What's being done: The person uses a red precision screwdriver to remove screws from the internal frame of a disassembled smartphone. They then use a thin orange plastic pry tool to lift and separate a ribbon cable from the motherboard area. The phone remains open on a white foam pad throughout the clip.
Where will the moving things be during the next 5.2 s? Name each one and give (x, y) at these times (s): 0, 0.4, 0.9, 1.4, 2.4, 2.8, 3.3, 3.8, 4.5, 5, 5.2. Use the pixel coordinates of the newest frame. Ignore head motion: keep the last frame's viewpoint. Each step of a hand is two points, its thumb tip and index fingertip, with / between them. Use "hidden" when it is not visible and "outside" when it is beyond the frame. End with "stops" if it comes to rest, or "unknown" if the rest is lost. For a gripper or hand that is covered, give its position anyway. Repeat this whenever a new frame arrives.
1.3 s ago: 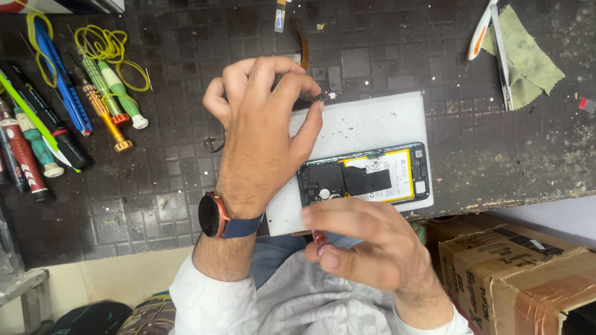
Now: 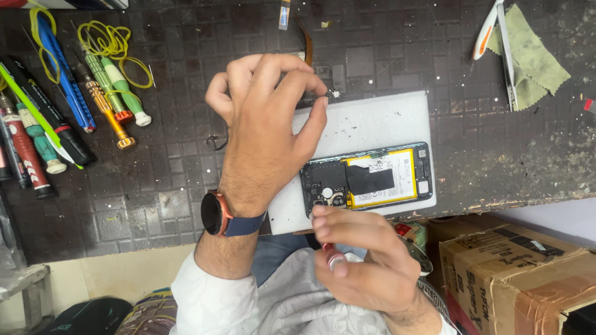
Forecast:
red precision screwdriver: (328, 248) (329, 248) (330, 242) (336, 246) (339, 240) (342, 236) (337, 233) (340, 230) (385, 200) (360, 195) (360, 195)
right hand: (318, 245)/(340, 258) (316, 248)/(338, 261) (319, 247)/(340, 260) (324, 248)/(348, 258) (330, 243)/(351, 253) (334, 240)/(355, 242) (328, 241)/(351, 246) (329, 242)/(365, 248) (396, 190)/(439, 191) (377, 195)/(408, 187) (377, 193)/(410, 186)

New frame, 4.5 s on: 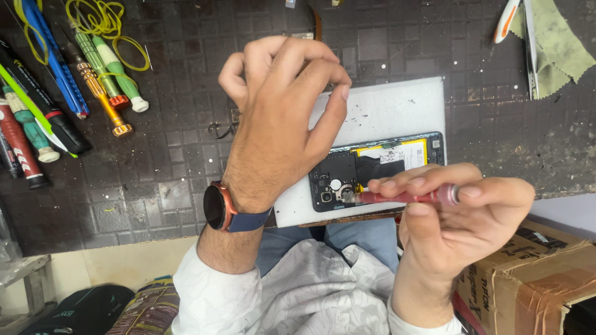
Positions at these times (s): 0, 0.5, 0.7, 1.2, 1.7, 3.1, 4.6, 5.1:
red precision screwdriver: (400, 196) (371, 190) (372, 189) (371, 194) (341, 232) (348, 231) (355, 228) (358, 229)
left hand: (344, 94)/(340, 92) (345, 94)/(337, 93) (344, 94)/(337, 92) (340, 96)/(336, 92) (340, 97)/(336, 91) (342, 98)/(331, 82) (342, 100)/(334, 88) (341, 100)/(334, 89)
right hand: (412, 186)/(460, 188) (390, 190)/(424, 182) (390, 188)/(425, 181) (382, 194)/(421, 188) (331, 239)/(354, 243) (332, 237)/(377, 242) (338, 228)/(391, 239) (346, 229)/(382, 234)

